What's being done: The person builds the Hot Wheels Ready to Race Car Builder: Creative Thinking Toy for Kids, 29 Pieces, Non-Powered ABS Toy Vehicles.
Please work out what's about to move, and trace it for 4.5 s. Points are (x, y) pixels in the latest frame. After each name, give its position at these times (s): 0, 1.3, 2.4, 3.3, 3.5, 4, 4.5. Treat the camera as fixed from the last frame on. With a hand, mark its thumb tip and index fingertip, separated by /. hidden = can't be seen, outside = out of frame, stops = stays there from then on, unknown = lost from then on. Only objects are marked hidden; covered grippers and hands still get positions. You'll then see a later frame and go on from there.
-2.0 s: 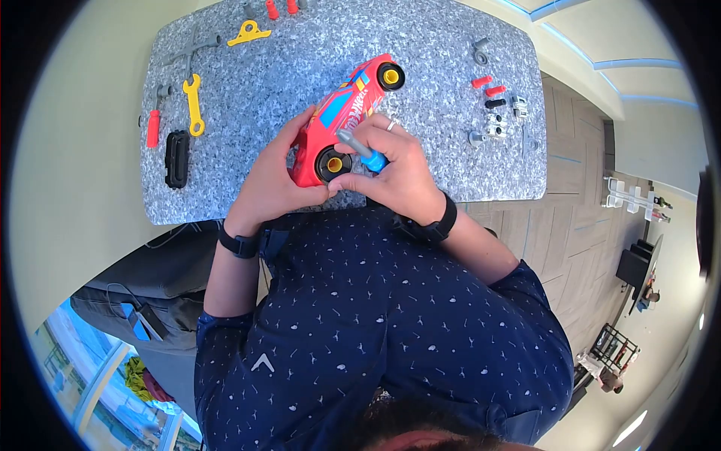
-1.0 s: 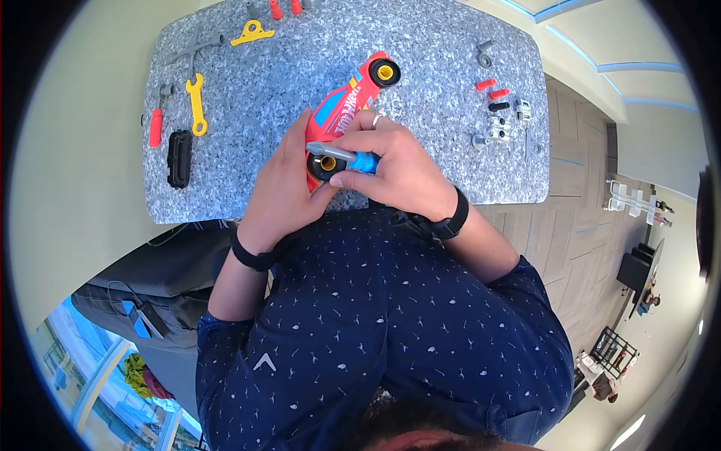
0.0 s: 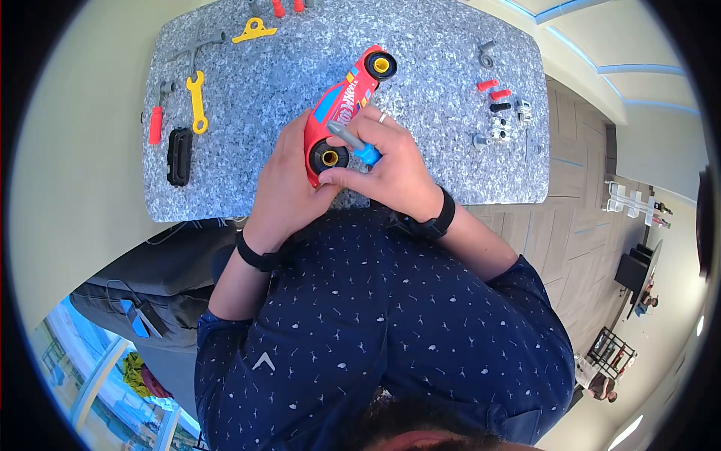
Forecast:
red toy car: (344, 109) (345, 117) (355, 111) (364, 114) stops
blue-handled screwdriver: (360, 148) (364, 157) (387, 160) (528, 126) (516, 142) (414, 164) (412, 151)
black wheel rim: (329, 157) (331, 158) (336, 161) (341, 161) (344, 163) stops
black screw: (500, 107) (500, 107) (500, 107) (513, 112) (489, 127) (372, 172) (349, 165)
left hand: (337, 173)/(312, 111) outside (355, 187)/(341, 117) (347, 183)/(356, 128) (349, 182)/(359, 130) (351, 183)/(363, 132) (365, 193)/(359, 131)
right hand: (330, 178)/(338, 143) (334, 187)/(334, 134) (359, 178)/(355, 136) (503, 122)/(516, 105) (483, 137)/(481, 118) (378, 177)/(360, 165) (400, 173)/(392, 138)

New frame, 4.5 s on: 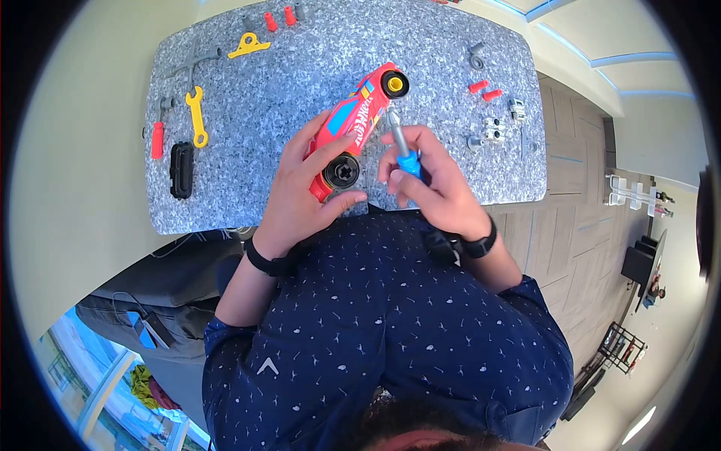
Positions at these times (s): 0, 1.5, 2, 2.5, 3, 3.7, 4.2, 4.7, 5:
red toy car: (356, 122) (339, 113) (336, 119) (330, 108) (347, 71) (330, 113) (361, 124) (360, 141) (324, 151)
blue-handled screwdriver: (404, 156) hidden hidden (332, 155) (314, 154) (503, 106) (505, 141) (429, 138) (414, 150)
black wheel rim: (342, 171) hidden hidden hidden hidden (316, 159) (328, 161) (293, 165) (274, 168)
black screw: (345, 173) hidden hidden hidden hidden (316, 159) (326, 160) (294, 165) (274, 169)
left hand: (362, 199)/(353, 138) (336, 176)/(337, 154) (331, 179)/(338, 154) (332, 179)/(340, 148) (330, 173)/(338, 146) (336, 172)/(330, 124) (334, 174)/(347, 120) (309, 173)/(346, 126) (358, 169)/(374, 120)
right hand: (393, 177)/(384, 143) (348, 199)/(342, 169) (332, 197)/(315, 158) (343, 180)/(325, 146) (322, 176)/(302, 139) (515, 83)/(509, 61) (485, 131)/(492, 120) (409, 142)/(407, 111) (396, 153)/(392, 127)

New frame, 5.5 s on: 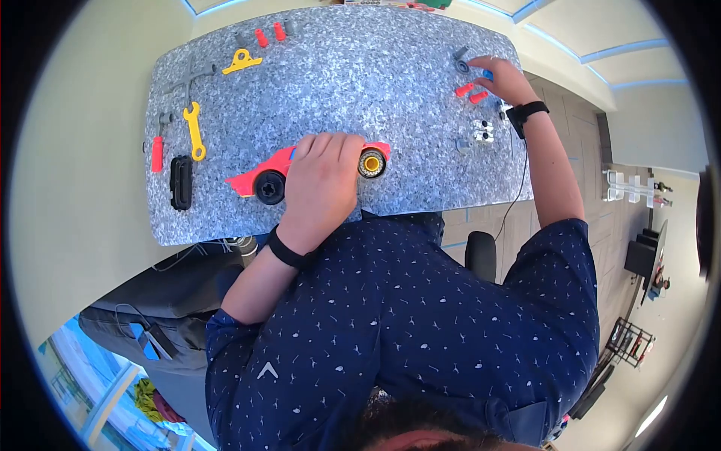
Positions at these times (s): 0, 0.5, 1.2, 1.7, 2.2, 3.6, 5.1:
blue-handled screwdriver: (487, 76) (493, 73) (402, 157) (398, 170) (472, 171) (432, 138) (383, 164)
silver wheel rim: (463, 65) (477, 72) (372, 165) (369, 161) (371, 161) (371, 161) hidden
gray screw: (461, 52) (461, 52) (461, 52) (461, 52) (461, 52) (407, 143) hidden
left hand: (347, 168)/(359, 144) (347, 166)/(359, 140) (379, 178)/(368, 143) (371, 175)/(365, 140) (381, 173)/(364, 140) (382, 175)/(365, 141) (374, 172)/(361, 143)
right hand: (478, 79)/(471, 64) (484, 75)/(485, 67) (377, 162)/(380, 150) (368, 177)/(371, 150) (451, 164)/(461, 143) (409, 153)/(391, 141) (381, 187)/(373, 160)

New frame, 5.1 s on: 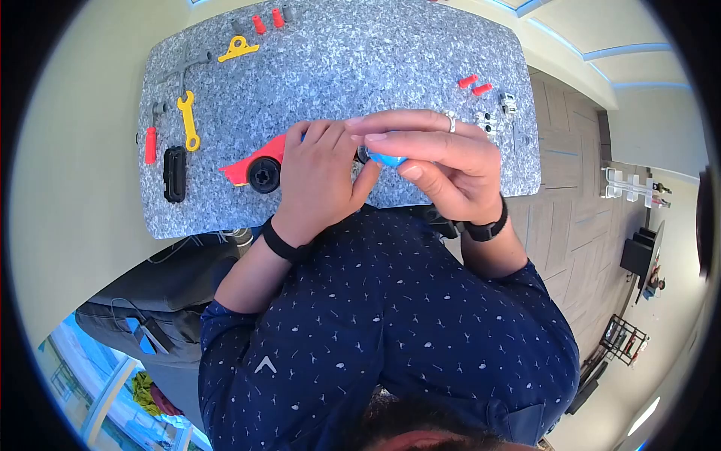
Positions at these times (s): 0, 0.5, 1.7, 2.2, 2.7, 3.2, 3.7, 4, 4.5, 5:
red toy car: (302, 156) (302, 157) (295, 156) (296, 157) (296, 157) (301, 155) (310, 151) (320, 147) (340, 126) (342, 124)
blue-handled screwdriver: (386, 159) (393, 146) (390, 141) (403, 135) (398, 137) (429, 128) (402, 143) (413, 144) (427, 144) (499, 129)
left hand: (375, 164)/(361, 134) (383, 166)/(363, 128) (371, 160)/(378, 131) (374, 155)/(387, 132) (379, 163)/(383, 132) (386, 175)/(388, 112) (238, 147)/(223, 124) (250, 158)/(260, 146) (298, 160)/(292, 108) (291, 161)/(286, 107)
right hand: (384, 183)/(376, 155) (390, 163)/(375, 118) (388, 164)/(362, 128) (383, 174)/(362, 134) (383, 162)/(358, 151) (409, 138)/(401, 95) (383, 153)/(374, 126) (394, 151)/(385, 126) (412, 150)/(408, 132) (489, 137)/(490, 110)

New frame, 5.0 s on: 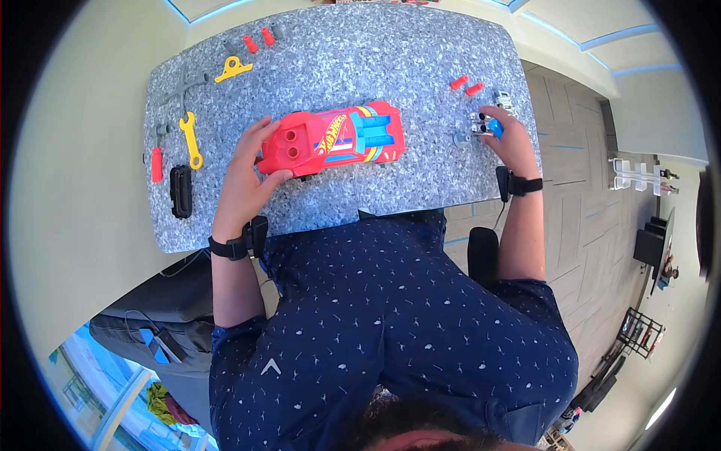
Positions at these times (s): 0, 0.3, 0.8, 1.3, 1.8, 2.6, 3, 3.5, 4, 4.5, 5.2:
red toy car: (333, 136) (331, 137) (331, 137) (331, 137) (331, 137) (324, 143) (324, 143) (322, 147) stops
blue-handled screwdriver: (495, 129) (497, 116) (390, 140) (516, 104) (488, 85) (360, 136) (379, 124) (288, 103) (263, 125) (268, 117) (267, 118)
chrome engine piece with two holes: (481, 124) (473, 102) (313, 148) (291, 141) (291, 142) (290, 144) (290, 146) (294, 146) (290, 146) stops
red screw: (474, 89) (474, 89) (474, 89) (474, 89) (472, 90) (308, 136) hidden hidden hidden hidden hidden
left hand: (288, 175)/(279, 123) (293, 175)/(277, 118) (316, 171)/(311, 128) (287, 162)/(284, 124) (292, 169)/(284, 124) (297, 151)/(292, 123) (285, 131)/(282, 117) (296, 137)/(286, 124) (287, 138)/(283, 126) (281, 133)/(275, 109) (282, 136)/(282, 116)
right hand: (485, 137)/(483, 109) (471, 121)/(479, 93) (364, 150)/(363, 112) (491, 96)/(502, 86) (473, 89)/(480, 77) (334, 141)/(328, 125) (418, 87)/(362, 82) (307, 57)/(253, 74) (254, 125)/(234, 118) (262, 127)/(235, 105) (267, 135)/(236, 104)

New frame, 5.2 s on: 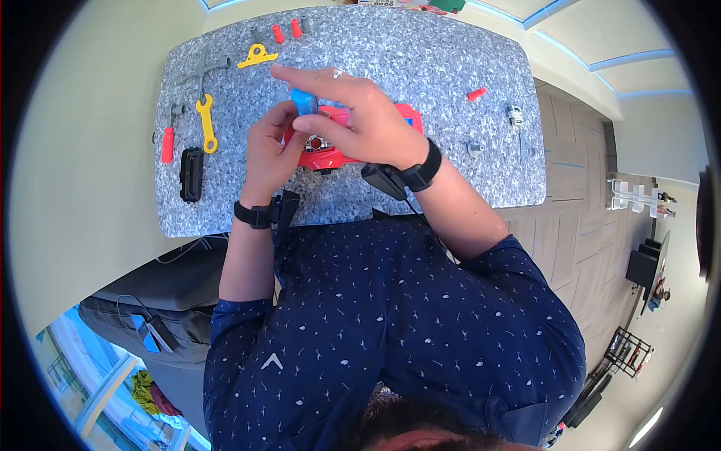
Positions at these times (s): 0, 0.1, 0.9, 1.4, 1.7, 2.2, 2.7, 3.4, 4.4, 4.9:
blue-handled screwdriver: (305, 105) (303, 108) (378, 67) (496, 88) (485, 90) (490, 90) (369, 129) (359, 111) (315, 125) hidden
red screw: (475, 95) (475, 95) (475, 95) (475, 93) (476, 91) (479, 88) (431, 101) (318, 144) hidden hidden
left hand: (308, 127)/(310, 107) (310, 126)/(313, 110) (327, 145)/(325, 107) (315, 133)/(313, 109) (314, 134)/(313, 110) (316, 133)/(313, 114) (340, 150)/(340, 121) (326, 154)/(319, 126) (317, 145)/(316, 131) (309, 150)/(310, 134)
right hand: (302, 122)/(276, 86) (301, 124)/(275, 89) (375, 68)/(370, 31) (478, 89)/(487, 81) (476, 94)/(475, 87) (481, 96)/(482, 87) (340, 145)/(355, 124) (387, 72)/(340, 89) (312, 135)/(283, 109) (307, 159)/(270, 133)

